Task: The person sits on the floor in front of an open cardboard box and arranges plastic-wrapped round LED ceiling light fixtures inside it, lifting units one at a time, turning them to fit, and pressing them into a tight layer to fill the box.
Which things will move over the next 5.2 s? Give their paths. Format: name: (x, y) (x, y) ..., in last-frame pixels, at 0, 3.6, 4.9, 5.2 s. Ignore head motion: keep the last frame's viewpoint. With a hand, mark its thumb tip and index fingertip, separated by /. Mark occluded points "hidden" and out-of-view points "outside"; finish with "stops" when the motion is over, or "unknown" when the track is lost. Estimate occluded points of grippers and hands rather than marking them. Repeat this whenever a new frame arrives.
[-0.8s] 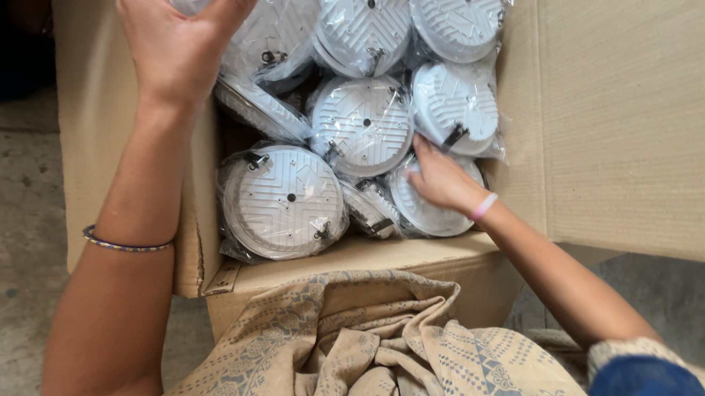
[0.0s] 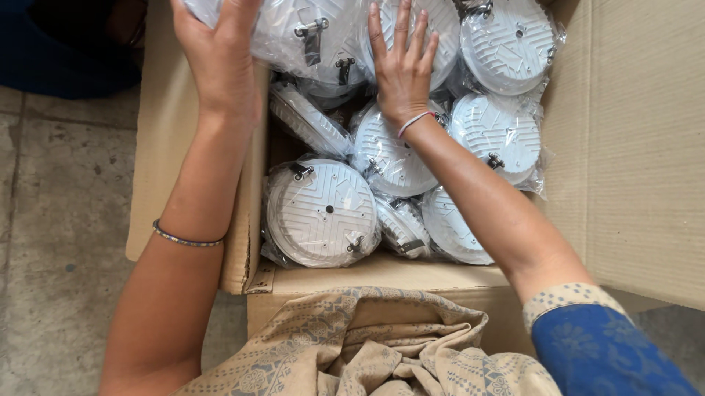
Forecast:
plastic-wrapped round white LED fixture: (295, 20) (360, 0) hidden (365, 2)
plastic-wrapped round white LED fixture: (410, 38) (407, 55) stops
right hand: (402, 58)/(377, 7) (443, 90)/(450, 88) (443, 96)/(447, 97) (448, 101)/(445, 102)

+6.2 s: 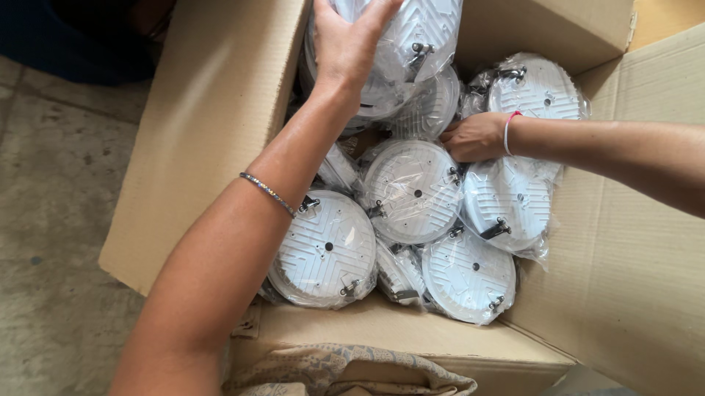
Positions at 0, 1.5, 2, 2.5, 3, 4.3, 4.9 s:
plastic-wrapped round white LED fixture: (399, 24) (385, 18) (381, 10) outside (382, 10) (378, 80) (372, 70)
plastic-wrapped round white LED fixture: hidden hidden hidden hidden hidden (461, 184) (398, 259)
left hand: outside (383, 2)/outside (381, 6)/outside (380, 1)/outside (382, 8)/outside (391, 78)/(376, 59) unknown
right hand: (462, 154)/(453, 151) (435, 153)/(432, 147) (426, 149)/(421, 143) (425, 157)/(417, 151) (429, 155)/(423, 150) (502, 180)/(469, 147) (412, 249)/(417, 195)

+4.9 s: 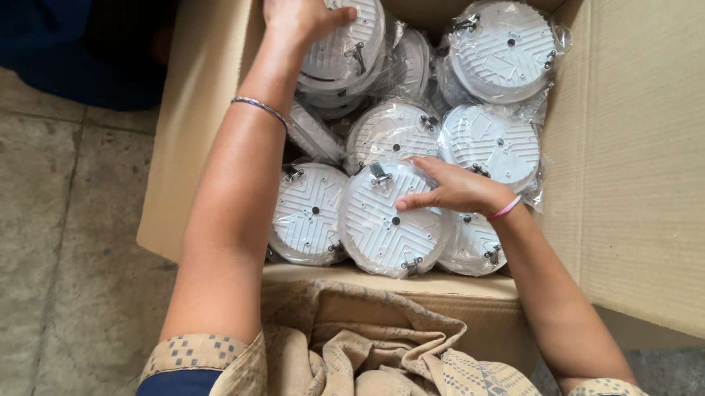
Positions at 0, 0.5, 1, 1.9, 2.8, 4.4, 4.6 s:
plastic-wrapped round white LED fixture: (340, 49) (345, 44) (336, 67) (396, 55) (400, 63) stops
right hand: (402, 207)/(408, 159) (396, 206)/(400, 160) (395, 204)/(397, 157) (394, 205)/(395, 160) (398, 199)/(401, 154) (477, 109)/(478, 102) (474, 108)/(475, 101)

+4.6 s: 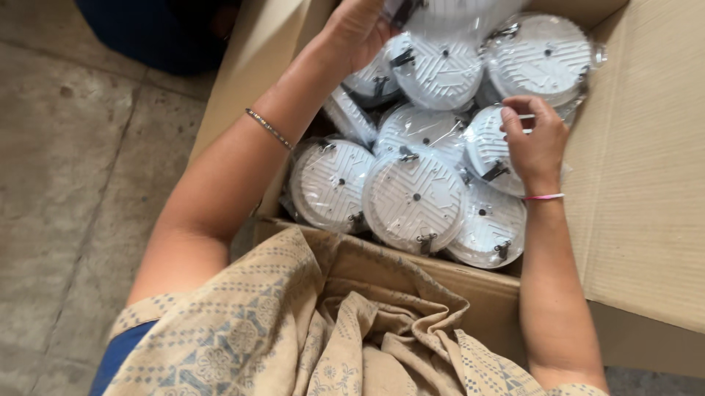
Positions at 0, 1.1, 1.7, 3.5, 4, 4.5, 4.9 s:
plastic-wrapped round white LED fixture: (454, 13) (361, 113) (360, 109) (346, 105) (348, 103) (357, 110) (357, 110)
plastic-wrapped round white LED fixture: hidden hidden hidden hidden outside outside (406, 9)
left hand: outside (364, 113)/(339, 65) (343, 168)/(364, 78) unknown
right hand: (504, 108)/(505, 101) (384, 127)/(404, 91) (386, 125)/(408, 89) (371, 151)/(337, 101) (365, 154)/(331, 105) (362, 154)/(355, 103) (469, 11)/(451, 6)

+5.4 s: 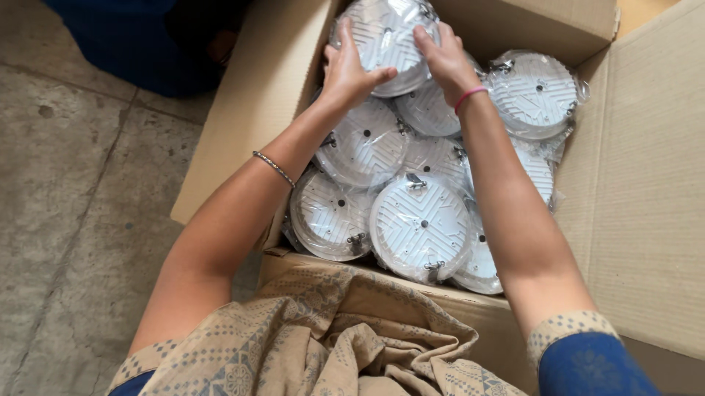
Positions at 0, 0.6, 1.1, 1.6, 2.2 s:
left hand: (396, 70)/(339, 12) (390, 71)/(366, 19) (365, 68)/(413, 25) (387, 67)/(425, 41) (366, 91)/(412, 45)
right hand: (415, 24)/(427, 21) (440, 38)/(447, 41) (434, 53)/(449, 43) (437, 69)/(445, 62) (440, 54)/(459, 50)

